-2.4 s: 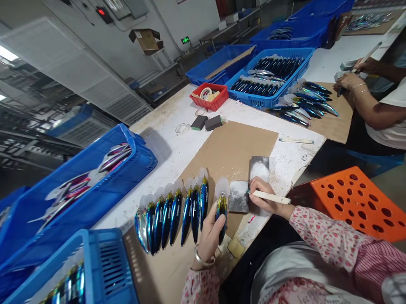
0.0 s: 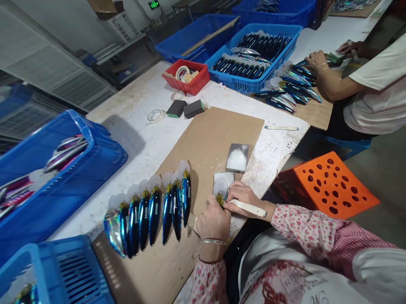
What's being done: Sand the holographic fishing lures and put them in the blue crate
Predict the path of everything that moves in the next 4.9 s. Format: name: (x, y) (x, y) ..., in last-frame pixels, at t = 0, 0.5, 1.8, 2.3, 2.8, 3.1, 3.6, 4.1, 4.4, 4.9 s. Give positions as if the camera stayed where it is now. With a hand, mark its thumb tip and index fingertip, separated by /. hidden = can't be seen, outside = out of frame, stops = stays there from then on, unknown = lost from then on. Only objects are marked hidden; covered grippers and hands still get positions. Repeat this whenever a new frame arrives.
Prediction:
white-handled scraping tool: (246, 207) (247, 199) (246, 198) (253, 194) (250, 196) (251, 195) (250, 193) (251, 193) (251, 194) (257, 191)
blue holographic fishing lure: (219, 202) (215, 206) (218, 206) (196, 186) (201, 185) stops
blue holographic fishing lure: (186, 197) (186, 197) (186, 197) (186, 197) (173, 187) (164, 226) (195, 272) (206, 254) (205, 254) (206, 229)
left hand: (220, 205)/(215, 203) (220, 202)/(214, 201) (222, 201)/(216, 201) (204, 184)/(197, 179) (185, 184)/(177, 179) (191, 202)/(186, 189) (214, 211)/(214, 205) (211, 211)/(221, 205) (209, 209)/(222, 207) (218, 209)/(218, 198)
right hand: (223, 207)/(229, 206) (228, 202)/(230, 202) (226, 198)/(230, 202) (233, 191)/(235, 195) (232, 193)/(233, 196) (232, 192)/(233, 196) (232, 191)/(234, 194) (232, 191)/(234, 194) (232, 191)/(234, 194) (238, 189)/(238, 189)

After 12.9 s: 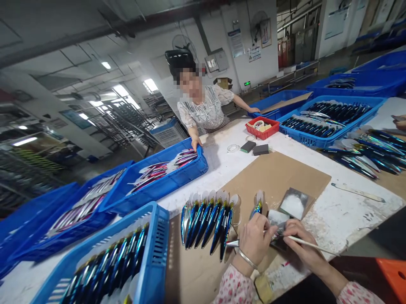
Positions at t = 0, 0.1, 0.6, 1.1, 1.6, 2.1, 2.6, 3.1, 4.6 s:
white-handled scraping tool: (309, 245) (310, 245) (308, 255) (310, 254) (309, 252) (308, 258) (306, 258) (309, 258) (309, 261)
left hand: (274, 228)/(269, 227) (277, 235)/(270, 228) (277, 239)/(272, 234) (276, 239)/(271, 233) (276, 235)/(272, 232) (275, 232)/(270, 231) (275, 233)/(269, 231) (276, 234)/(269, 231) (278, 236)/(269, 233)
right hand: (286, 237)/(284, 237) (286, 238)/(284, 238) (285, 239)/(282, 238) (286, 239)/(284, 241) (287, 238)/(288, 239) (285, 237)/(286, 239) (283, 238)/(286, 240) (286, 239)/(289, 242) (286, 241)/(290, 245)

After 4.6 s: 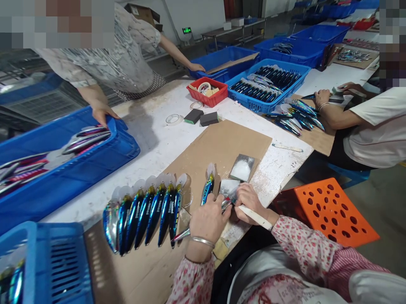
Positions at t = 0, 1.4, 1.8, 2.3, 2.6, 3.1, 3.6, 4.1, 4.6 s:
white-handled scraping tool: (254, 216) (256, 213) (255, 208) (255, 211) (252, 213) (251, 213) (251, 214) (252, 214) (259, 203)
blue holographic fishing lure: (213, 213) (213, 213) (211, 211) (210, 210) (210, 210) (210, 209) (209, 209) (210, 210) (195, 197)
left hand: (229, 205)/(221, 204) (228, 205)/(221, 205) (227, 204)/(221, 203) (226, 202)/(221, 202) (226, 202)/(221, 203) (226, 202)/(220, 202) (226, 202)/(220, 203) (227, 203)/(220, 203) (205, 194)/(203, 188)
right hand: (236, 206)/(239, 209) (237, 206)/(241, 209) (236, 203)/(237, 204) (236, 203)/(237, 206) (234, 204)/(235, 206) (233, 204)/(236, 207) (234, 204)/(236, 207) (235, 205)/(238, 208) (244, 191)/(241, 191)

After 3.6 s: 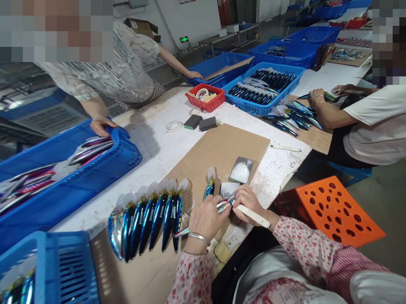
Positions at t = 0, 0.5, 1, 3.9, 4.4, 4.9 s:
white-handled scraping tool: (252, 215) (253, 215) (259, 204) hidden hidden (260, 189)
blue holographic fishing lure: (211, 213) (212, 214) (197, 201) (202, 180) stops
blue holographic fishing lure: (177, 219) (177, 219) (177, 219) (132, 266) outside (193, 231)
left hand: (227, 205)/(222, 206) (228, 205)/(222, 206) (206, 198)/(204, 191) (156, 247)/(153, 239) outside (206, 221)/(209, 209)
right hand: (235, 206)/(237, 209) (236, 208)/(239, 210) (244, 193)/(241, 193) unknown

